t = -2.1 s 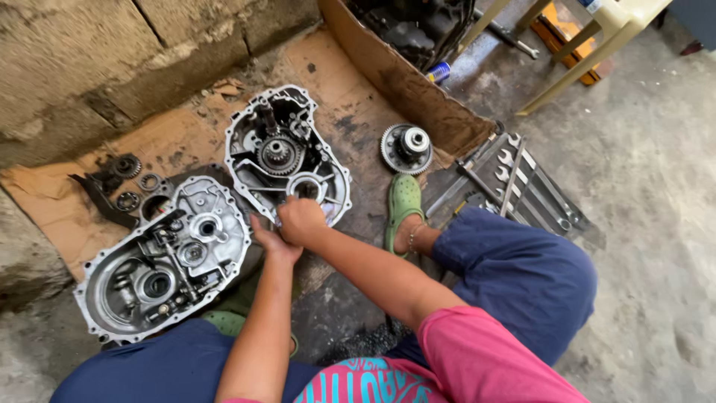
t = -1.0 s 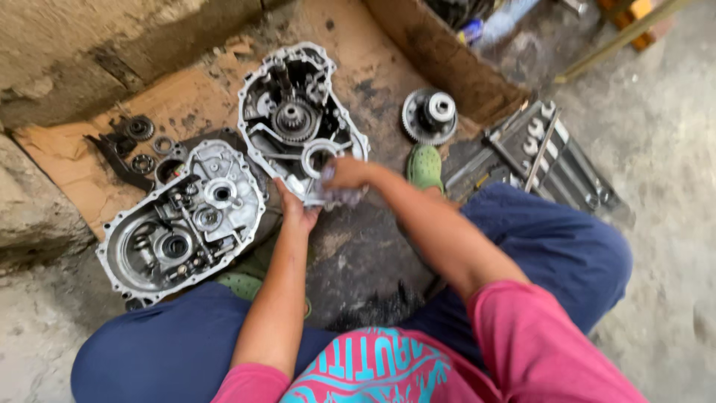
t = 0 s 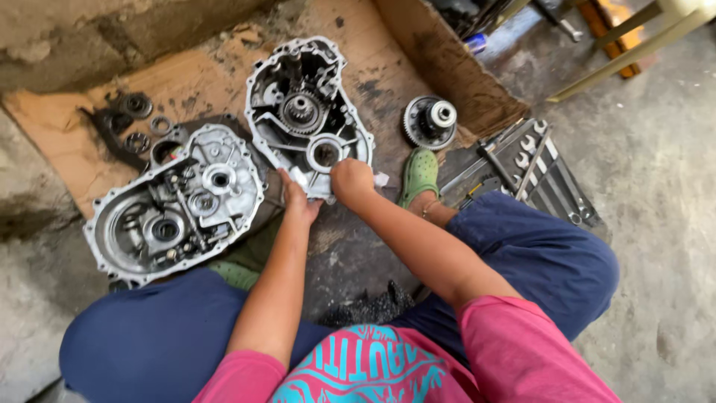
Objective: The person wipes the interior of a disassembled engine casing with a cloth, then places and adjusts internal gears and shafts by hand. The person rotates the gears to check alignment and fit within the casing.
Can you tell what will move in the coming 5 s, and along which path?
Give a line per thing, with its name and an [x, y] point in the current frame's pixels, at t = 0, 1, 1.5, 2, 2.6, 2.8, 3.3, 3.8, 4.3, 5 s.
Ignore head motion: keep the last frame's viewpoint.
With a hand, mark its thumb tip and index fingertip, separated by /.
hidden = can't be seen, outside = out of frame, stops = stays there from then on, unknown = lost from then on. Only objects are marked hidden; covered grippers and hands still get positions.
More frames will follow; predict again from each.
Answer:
white cloth rag: [378, 179] [306, 156] [295, 174] [297, 179] [278, 155] [286, 158] [284, 156] hidden hidden [245, 127]
right hand: [336, 181]/[339, 177] [309, 172]/[303, 157] [305, 186]/[312, 180] [300, 191]/[296, 179] [275, 165]/[274, 147] [288, 172]/[291, 161] [288, 163]/[271, 150] [311, 172]/[311, 163] [288, 153]/[284, 135] [246, 132]/[241, 117]

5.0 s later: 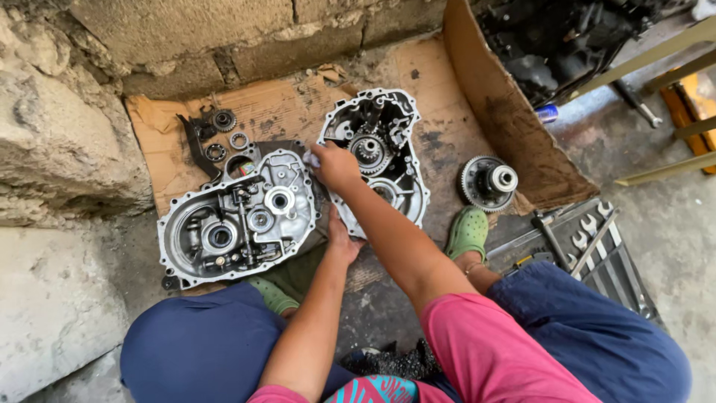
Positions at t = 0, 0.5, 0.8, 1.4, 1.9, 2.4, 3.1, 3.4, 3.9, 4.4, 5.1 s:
aluminium gearbox casing half with gears: [373, 163] [369, 167] [365, 166] [364, 166] [363, 166] [364, 168] stops
white cloth rag: [312, 158] [408, 197] [414, 154] [418, 167] [444, 177] [447, 199] stops
left hand: [330, 200]/[357, 197] [329, 199]/[356, 196] [325, 197]/[347, 199] [325, 197]/[349, 202] [328, 192]/[327, 198] [366, 176]/[333, 130] [364, 179]/[329, 143] [364, 179]/[333, 141] [355, 176]/[334, 131] [354, 172]/[343, 148] [352, 171]/[342, 151]
right hand: [312, 162]/[311, 149] [400, 198]/[405, 185] [404, 156]/[412, 146] [413, 170]/[426, 166] [441, 185]/[450, 172] [407, 165]/[412, 162] [397, 175]/[401, 171] [396, 176]/[400, 173] [381, 171]/[387, 163] [368, 161]/[361, 166] [367, 165]/[361, 170]

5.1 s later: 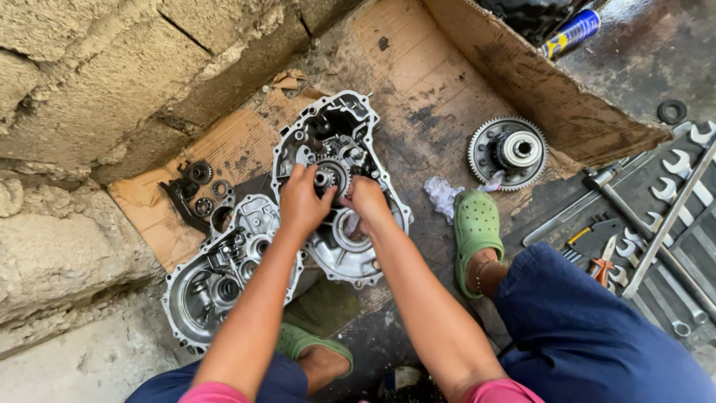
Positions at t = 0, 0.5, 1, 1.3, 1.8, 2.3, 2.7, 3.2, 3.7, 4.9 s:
left hand: [334, 190]/[318, 171] [328, 189]/[308, 170] [324, 189]/[306, 171] [322, 194]/[308, 172] [311, 197]/[322, 174] [329, 192]/[295, 160] [326, 191]/[306, 175] [326, 193]/[305, 170] [326, 196]/[308, 166] [341, 183]/[324, 150]
right hand: [351, 176]/[344, 185] [381, 165]/[381, 158] [358, 180]/[373, 167] [358, 182]/[373, 168] [360, 179]/[376, 170] [336, 188]/[346, 177] [325, 181]/[342, 179] [325, 187]/[340, 185] [331, 190]/[342, 184] [404, 159]/[403, 160]

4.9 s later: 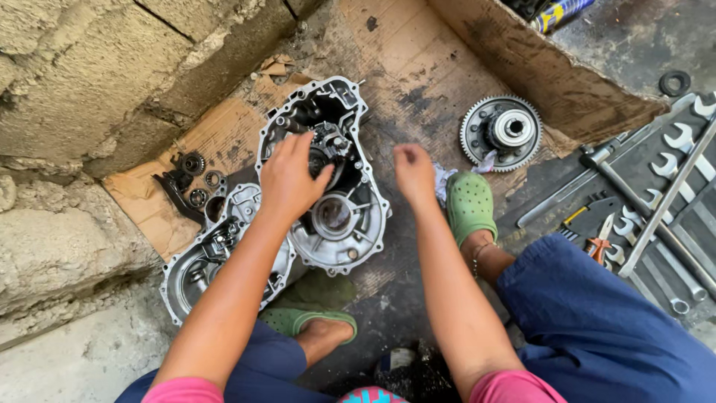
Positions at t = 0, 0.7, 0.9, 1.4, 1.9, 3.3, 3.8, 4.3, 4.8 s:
aluminium gearbox casing half with gears: [324, 179] [316, 177] [316, 179] [314, 177] [323, 179] [339, 166] [337, 142] [323, 141] [342, 183]
gear shaft with stacked gears: [317, 163] [329, 168] [332, 170] [324, 169] [312, 168] [338, 206] stops
left hand: [329, 169]/[310, 136] [330, 157]/[334, 140] [329, 158]/[333, 144] [327, 150]/[330, 141] [304, 172]/[286, 157] [328, 238]/[344, 229] [289, 203]/[298, 202] [294, 194]/[299, 189] [302, 224]/[305, 223]
right hand: [394, 143]/[394, 145] [358, 163]/[361, 173] [358, 166]/[361, 176] [355, 165]/[360, 177] [371, 157]/[378, 151] [398, 100]/[404, 81] [424, 132]/[441, 114] [406, 148]/[413, 132] [420, 209]/[433, 190]

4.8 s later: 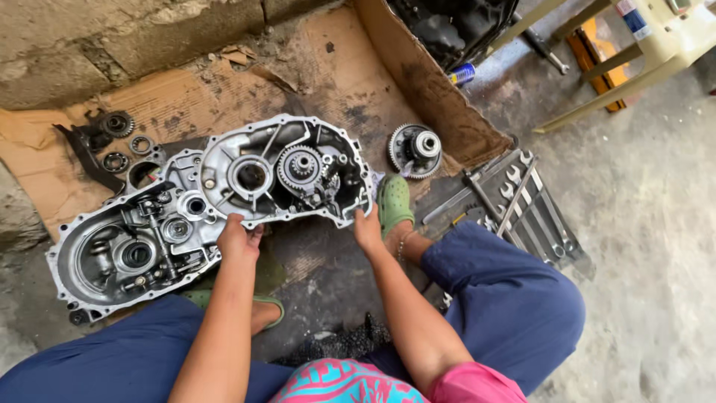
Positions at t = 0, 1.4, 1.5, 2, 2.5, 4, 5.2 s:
aluminium gearbox casing half with gears: [286, 171] [285, 183] stops
steel shift rod: [336, 163] [336, 163] [336, 163] [336, 163] [336, 163] [340, 180] [347, 179]
left hand: [240, 205]/[241, 206] [244, 222]/[212, 217] [285, 219]/[256, 197] [303, 238]/[269, 187] [303, 241]/[268, 188] [307, 239]/[275, 184] [314, 236]/[280, 182]
right hand: [356, 200]/[366, 188] [336, 215]/[343, 207] [335, 217]/[342, 213] [331, 225]/[339, 220] [331, 223]/[341, 220] [333, 223]/[345, 204] [343, 223]/[345, 200]

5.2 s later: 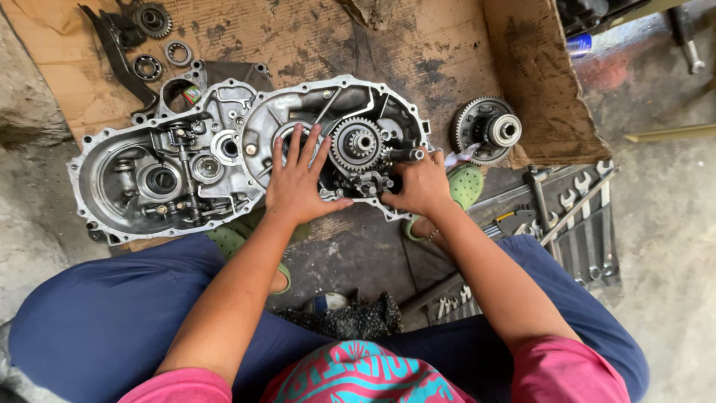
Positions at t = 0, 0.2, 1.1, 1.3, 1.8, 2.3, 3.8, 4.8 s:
steel shift rod: [405, 154] [410, 155] [408, 158] [408, 158] [408, 158] [409, 149] [387, 145] [373, 136]
left hand: [351, 207]/[326, 136] [349, 202]/[325, 137] [326, 132]/[351, 134] [325, 129]/[347, 134] [329, 129]/[346, 135] [328, 125]/[342, 133] [351, 157]/[360, 122] [342, 151]/[339, 119]
right hand: [384, 199]/[393, 172] [390, 194]/[403, 169] [367, 194]/[384, 170] [370, 193]/[383, 170] [370, 193]/[383, 173] [436, 128]/[416, 152] [388, 122]/[395, 154] [388, 101]/[368, 142]

